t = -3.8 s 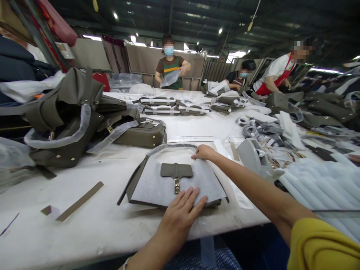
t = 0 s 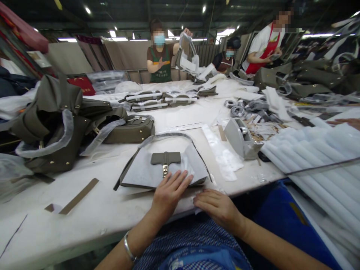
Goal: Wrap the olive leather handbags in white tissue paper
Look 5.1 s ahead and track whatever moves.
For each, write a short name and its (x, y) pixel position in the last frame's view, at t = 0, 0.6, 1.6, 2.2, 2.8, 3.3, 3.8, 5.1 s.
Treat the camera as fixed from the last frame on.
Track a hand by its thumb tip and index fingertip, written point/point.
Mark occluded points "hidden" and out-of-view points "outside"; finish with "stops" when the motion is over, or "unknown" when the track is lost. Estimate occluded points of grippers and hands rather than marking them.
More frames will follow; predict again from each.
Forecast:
translucent white wrapping strip: (191, 164) (189, 168) (187, 165) (191, 161) (190, 159) (193, 147) (185, 147) (188, 154)
right hand: (203, 207)/(195, 205) (200, 209)/(191, 210) (195, 189)/(191, 190) (197, 165)/(195, 146) (197, 158)/(193, 153) (191, 143)/(188, 137) (183, 142)/(181, 143) outside

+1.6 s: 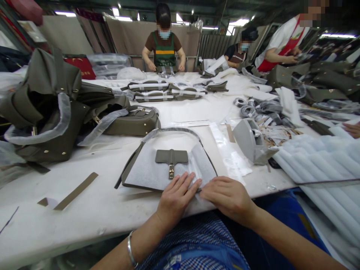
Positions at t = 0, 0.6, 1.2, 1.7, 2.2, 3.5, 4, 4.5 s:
translucent white wrapping strip: (196, 167) (199, 163) (199, 160) (202, 147) (192, 146) (196, 155) stops
white rectangular foam sheet: hidden hidden hidden hidden hidden outside outside (236, 207)
right hand: (207, 197)/(202, 197) (209, 169)/(210, 148) (212, 163)/(206, 156) (201, 142)/(198, 136) (191, 140)/(188, 141) outside unknown

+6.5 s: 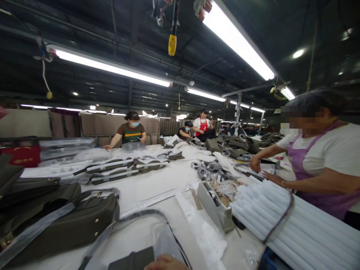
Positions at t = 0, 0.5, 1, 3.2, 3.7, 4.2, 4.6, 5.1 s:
translucent white wrapping strip: hidden hidden (169, 259) (166, 249) (166, 253) (166, 257) (165, 258) (167, 262)

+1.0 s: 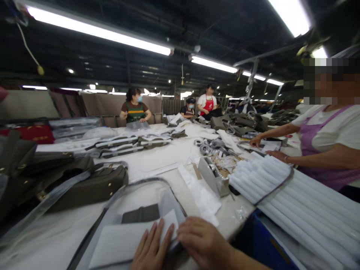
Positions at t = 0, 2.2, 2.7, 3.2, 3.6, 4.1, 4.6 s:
right hand: (184, 245)/(174, 243) (170, 231)/(167, 232) unknown

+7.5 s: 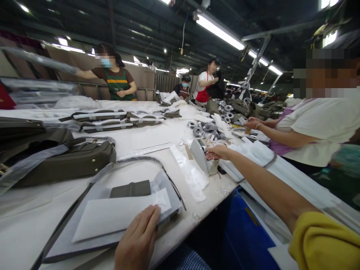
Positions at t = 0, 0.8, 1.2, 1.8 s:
right hand: (204, 148)/(205, 152) (226, 167)/(226, 172) (223, 171)/(224, 174) (218, 203)/(217, 200)

